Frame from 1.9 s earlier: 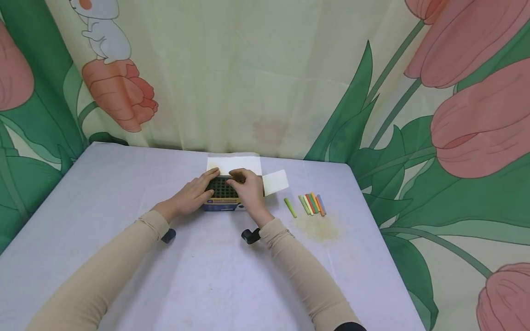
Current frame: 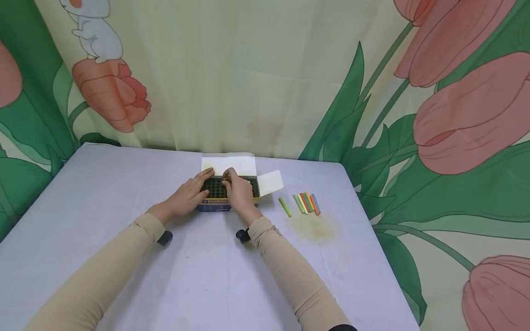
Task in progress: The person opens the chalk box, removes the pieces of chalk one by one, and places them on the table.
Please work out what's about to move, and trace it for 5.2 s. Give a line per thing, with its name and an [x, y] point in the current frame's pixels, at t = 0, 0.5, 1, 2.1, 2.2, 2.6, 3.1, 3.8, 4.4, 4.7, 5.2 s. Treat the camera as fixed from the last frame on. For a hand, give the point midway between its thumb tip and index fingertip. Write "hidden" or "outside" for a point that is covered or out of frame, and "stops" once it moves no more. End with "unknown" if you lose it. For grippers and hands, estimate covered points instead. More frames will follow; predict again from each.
pink chalk stick: [223, 182] [224, 182] [225, 181] [235, 178] [235, 178] [235, 177] [234, 178] [239, 175] [255, 168] [270, 162] [288, 167]
right hand: [224, 180] [225, 178] [229, 175] [243, 166] [243, 166] [242, 166] [241, 166] [247, 163] [261, 155] [276, 150] [295, 155]

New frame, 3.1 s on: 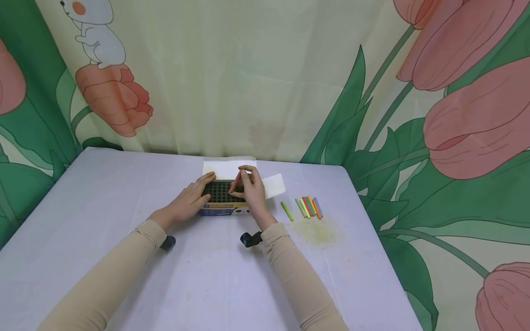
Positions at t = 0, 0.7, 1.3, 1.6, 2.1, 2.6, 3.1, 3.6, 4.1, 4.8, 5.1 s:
pink chalk stick: [236, 181] [240, 178] [256, 171] [271, 166] [290, 170] [297, 185] [294, 203] [295, 208] [297, 208] stops
right hand: [243, 169] [249, 166] [263, 158] [278, 153] [296, 158] [303, 174] [295, 193] [297, 201] [301, 199] [304, 195] [304, 179]

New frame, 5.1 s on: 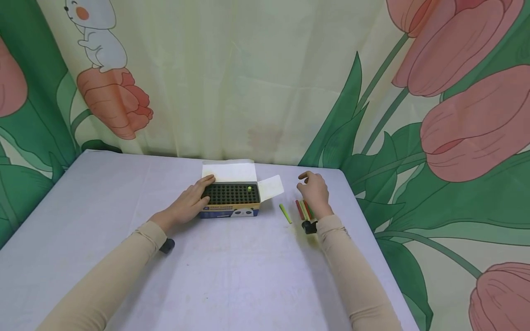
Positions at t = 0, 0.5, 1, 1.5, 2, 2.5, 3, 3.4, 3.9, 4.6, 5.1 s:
yellow-green chalk stick: [249, 188] [249, 188] [249, 188] [249, 188] [249, 187] [249, 186] [250, 185] [250, 185] [251, 182] [264, 174] [280, 178]
right hand: [302, 182] [280, 164] [253, 180] [251, 189] [251, 188] [251, 186] [252, 182] [253, 177] [254, 174] [269, 165] [286, 167]

